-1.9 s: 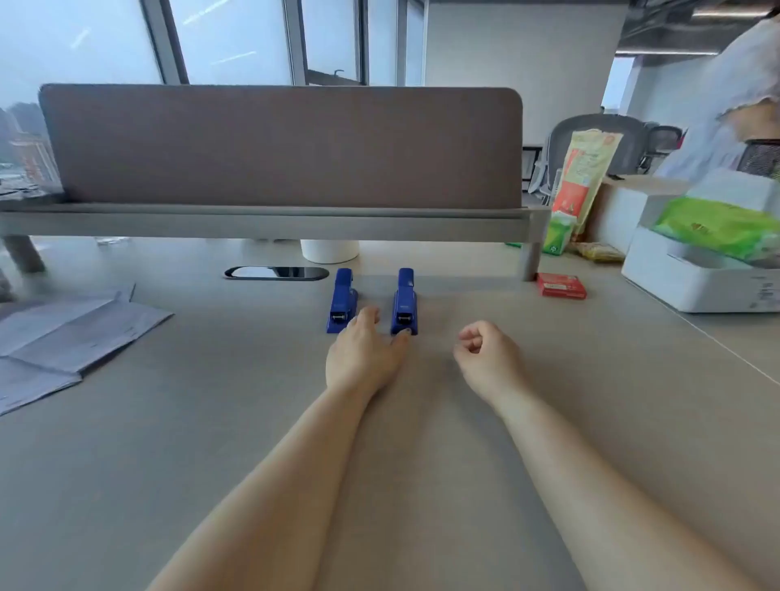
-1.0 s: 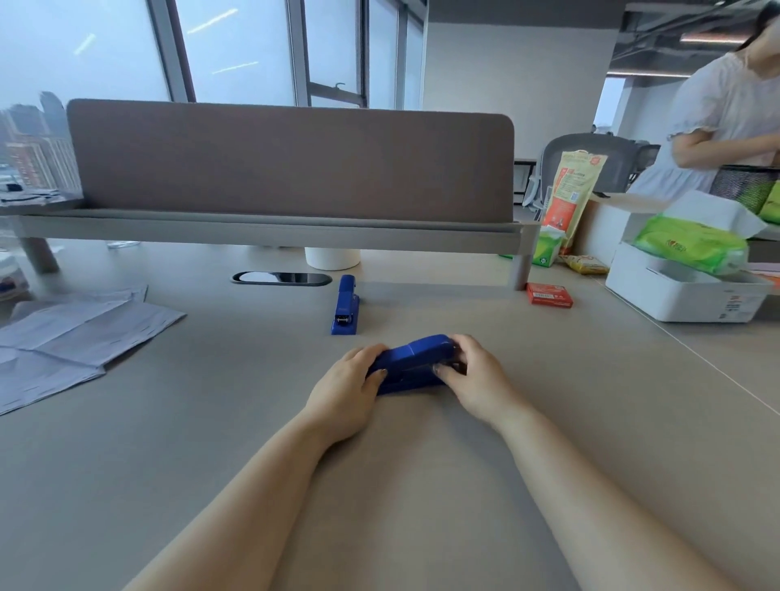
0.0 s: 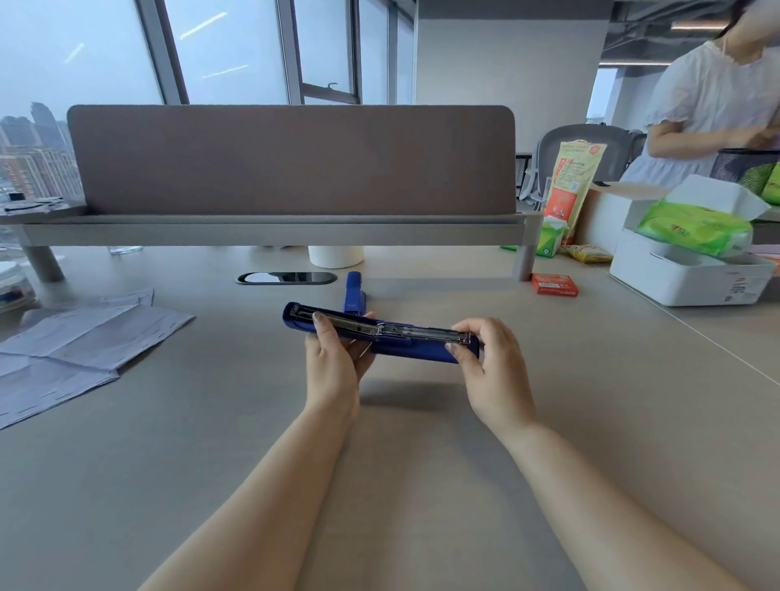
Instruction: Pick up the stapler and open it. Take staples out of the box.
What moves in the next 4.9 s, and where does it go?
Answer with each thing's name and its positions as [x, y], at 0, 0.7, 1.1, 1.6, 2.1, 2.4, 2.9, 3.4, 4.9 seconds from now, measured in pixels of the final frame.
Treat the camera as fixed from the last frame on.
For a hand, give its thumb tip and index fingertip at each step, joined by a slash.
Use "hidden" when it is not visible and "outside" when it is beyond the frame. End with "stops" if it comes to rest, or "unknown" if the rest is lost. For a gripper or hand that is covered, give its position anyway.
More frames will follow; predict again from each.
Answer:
blue stapler: [384, 338] [393, 357] stops
red staple box: [555, 285] [555, 285] [555, 285] [555, 285] [554, 281] [564, 292] [571, 352] [573, 373] [572, 344]
left hand: [317, 315]/[340, 314] [330, 337]/[299, 323] [327, 342]/[305, 319] [550, 392]/[557, 364] [558, 336]/[543, 314] [555, 338]/[543, 317] [569, 371]/[550, 331] [598, 401]/[551, 343] [595, 387]/[557, 321]
right hand: [453, 344]/[456, 331] [459, 353]/[455, 344] [474, 359]/[468, 338] [603, 353]/[600, 342] [546, 300]/[560, 276] [555, 311]/[562, 292] [580, 372]/[571, 362] [605, 368]/[593, 362] [603, 337]/[590, 330]

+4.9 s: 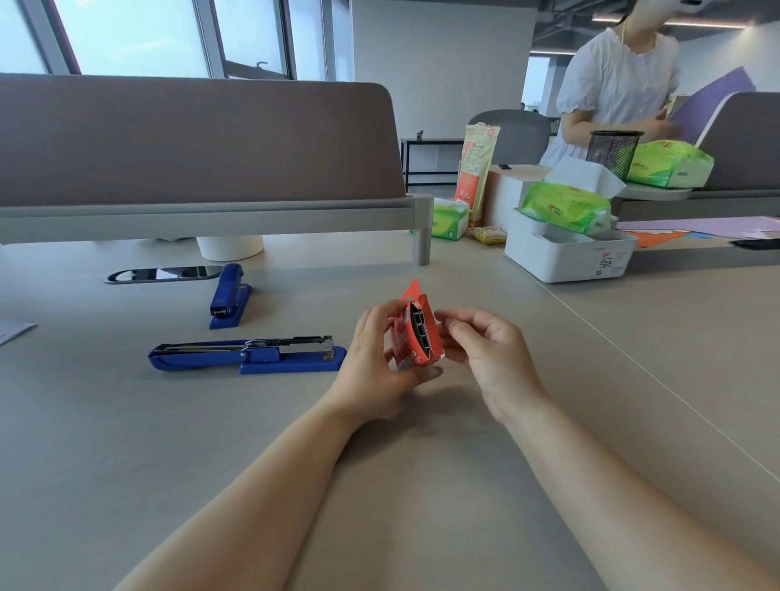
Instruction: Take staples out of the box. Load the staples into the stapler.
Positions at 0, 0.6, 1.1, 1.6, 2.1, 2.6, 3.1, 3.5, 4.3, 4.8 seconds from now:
red staple box: [416, 328] [410, 329] [407, 329] [413, 332] [411, 330] [415, 338] [413, 357] stops
silver strip of staples: hidden hidden hidden hidden [437, 330] [458, 318] [445, 316] [312, 319] [310, 338] [306, 340]
left hand: [441, 369]/[411, 305] [435, 367]/[408, 302] [436, 366]/[408, 300] [435, 369]/[420, 303] [432, 364]/[412, 294] [436, 363]/[415, 308] [376, 344]/[368, 314] [244, 353]/[240, 319] [264, 359]/[260, 325] [264, 361]/[258, 324]
right hand: [448, 319]/[435, 312] [445, 329]/[443, 323] [432, 337]/[433, 336] [432, 337]/[432, 342] [443, 329]/[442, 336] [473, 318]/[473, 322] [457, 320]/[447, 308] [319, 321]/[317, 316] [314, 341]/[312, 332] [312, 336]/[314, 330]

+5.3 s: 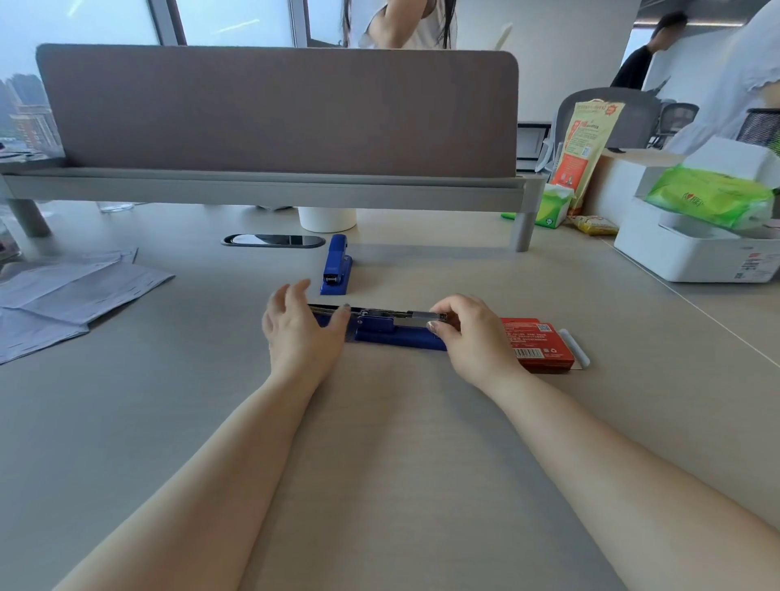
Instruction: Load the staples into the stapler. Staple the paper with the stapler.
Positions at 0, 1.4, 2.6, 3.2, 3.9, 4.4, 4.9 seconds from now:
blue stapler: [368, 327] [404, 307] [179, 301] [189, 304] [261, 341] [234, 344] [236, 343]
creased white paper sheet: [97, 290] [97, 290] [97, 290] [103, 308] [204, 325] [202, 328] [192, 326]
left hand: [342, 301]/[305, 275] [399, 321]/[385, 311] [133, 324]/[109, 316] [76, 319]/[77, 313] [109, 358]/[120, 347] [122, 365]/[132, 350] [132, 358]/[148, 318]
right hand: [432, 319]/[433, 310] [438, 285]/[424, 283] [202, 266]/[199, 293] [190, 286]/[205, 298] [256, 326]/[281, 326] [242, 326]/[251, 313] [247, 335]/[252, 314]

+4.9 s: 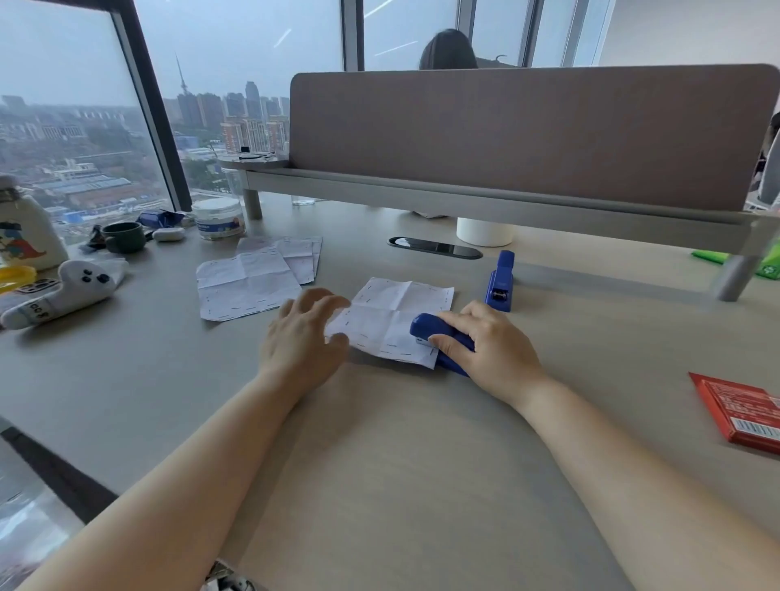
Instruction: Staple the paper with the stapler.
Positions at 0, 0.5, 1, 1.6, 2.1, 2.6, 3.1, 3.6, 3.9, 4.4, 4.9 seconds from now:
blue stapler: [451, 341] [453, 339] [449, 338] [457, 331] [482, 319] [526, 339] stops
creased white paper sheet: [392, 319] [392, 319] [392, 319] [392, 319] [400, 315] [411, 314] [414, 322] [405, 290] [424, 288] [406, 305] [413, 332]
left hand: [337, 331]/[352, 300] [400, 354]/[423, 311] [430, 344]/[423, 328] [440, 372]/[417, 297] [393, 319]/[387, 330] [404, 317]/[405, 322] [407, 316]/[412, 321] [381, 281]/[365, 263] [376, 280]/[369, 262] [358, 288]/[355, 294] [340, 297]/[362, 299]
right hand: [433, 333]/[434, 315] [448, 345]/[434, 321] [434, 338]/[438, 330] [442, 331]/[446, 319] [484, 315]/[496, 293] [404, 337]/[413, 299] [414, 335]/[416, 323] [442, 297]/[447, 315] [467, 263]/[480, 295] [447, 300]/[439, 289] [476, 292]/[450, 301]

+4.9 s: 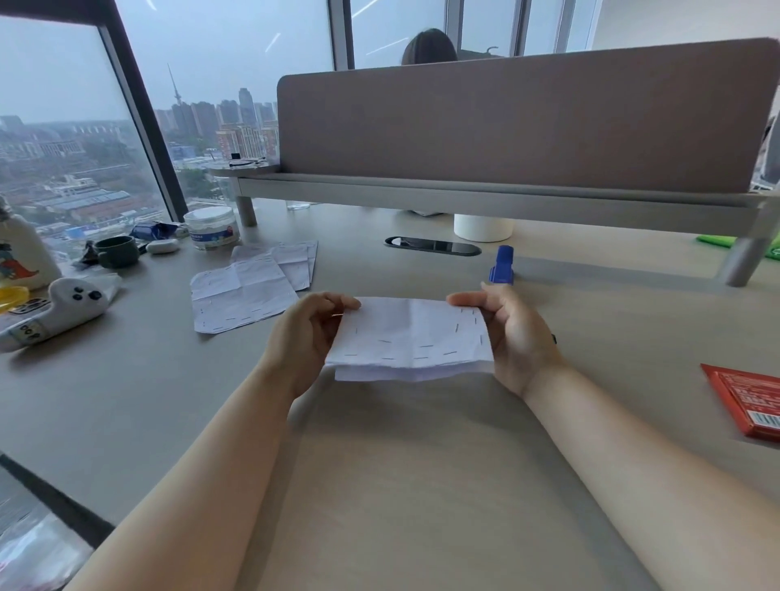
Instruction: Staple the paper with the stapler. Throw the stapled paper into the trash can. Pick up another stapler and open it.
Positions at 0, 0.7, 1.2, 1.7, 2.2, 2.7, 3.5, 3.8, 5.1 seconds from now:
blue stapler: [526, 342] [526, 342] [526, 342] [526, 342] hidden hidden hidden hidden [538, 323]
creased white paper sheet: [411, 336] [424, 327] [409, 328] [296, 358] outside outside outside outside hidden
left hand: [334, 304]/[356, 304] [400, 324]/[398, 327] [383, 318]/[380, 322] [255, 356]/[224, 382] outside outside outside outside [459, 292]/[456, 283]
right hand: [474, 291]/[448, 301] [445, 302]/[457, 296] [439, 303]/[437, 305] [325, 333]/[329, 341] outside outside outside outside [551, 335]/[559, 334]

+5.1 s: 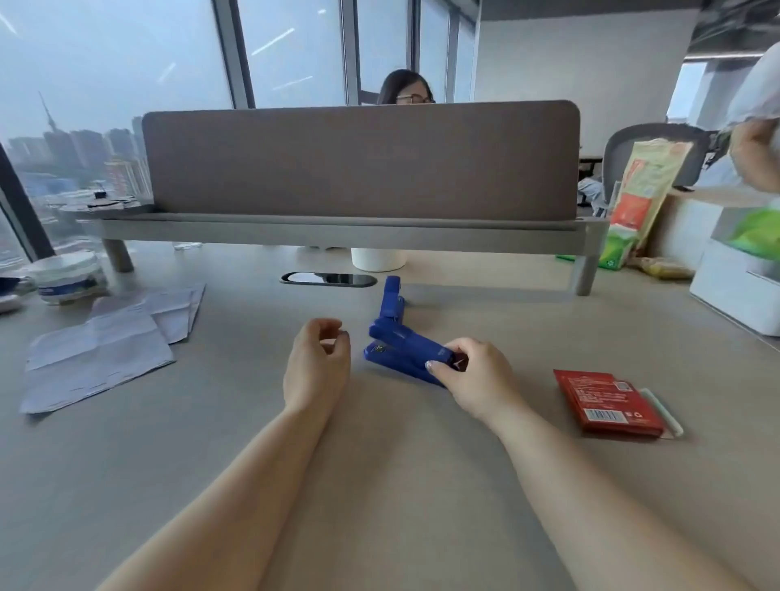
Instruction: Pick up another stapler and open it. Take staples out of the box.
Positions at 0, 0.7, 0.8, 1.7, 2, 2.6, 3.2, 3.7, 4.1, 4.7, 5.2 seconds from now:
blue stapler: [411, 353] [456, 313] stops
blue stapler: [391, 300] [391, 301] [392, 304] [419, 380] [423, 374] [387, 352] [387, 361] [392, 372] [401, 374] stops
red staple box: [608, 403] [608, 403] [608, 403] [608, 403] [608, 403] [608, 403] [608, 403] [608, 403] [608, 403] [605, 399] [597, 378]
left hand: [340, 329]/[339, 319] [402, 313]/[385, 307] [392, 313]/[382, 307] [408, 384]/[403, 358] [413, 369]/[402, 355] [342, 316]/[357, 318] [332, 344]/[314, 340] [330, 353]/[296, 332] [375, 335]/[355, 302] [662, 432]/[598, 355] [634, 421]/[591, 339]
right hand: [430, 361]/[438, 358] [464, 322]/[481, 324] [463, 321]/[481, 323] [438, 380]/[444, 357] [438, 372]/[441, 347] [450, 356]/[451, 339] [457, 361]/[457, 346] [471, 361]/[466, 345] [528, 348]/[516, 341] [658, 391]/[639, 378] [665, 375]/[656, 367]

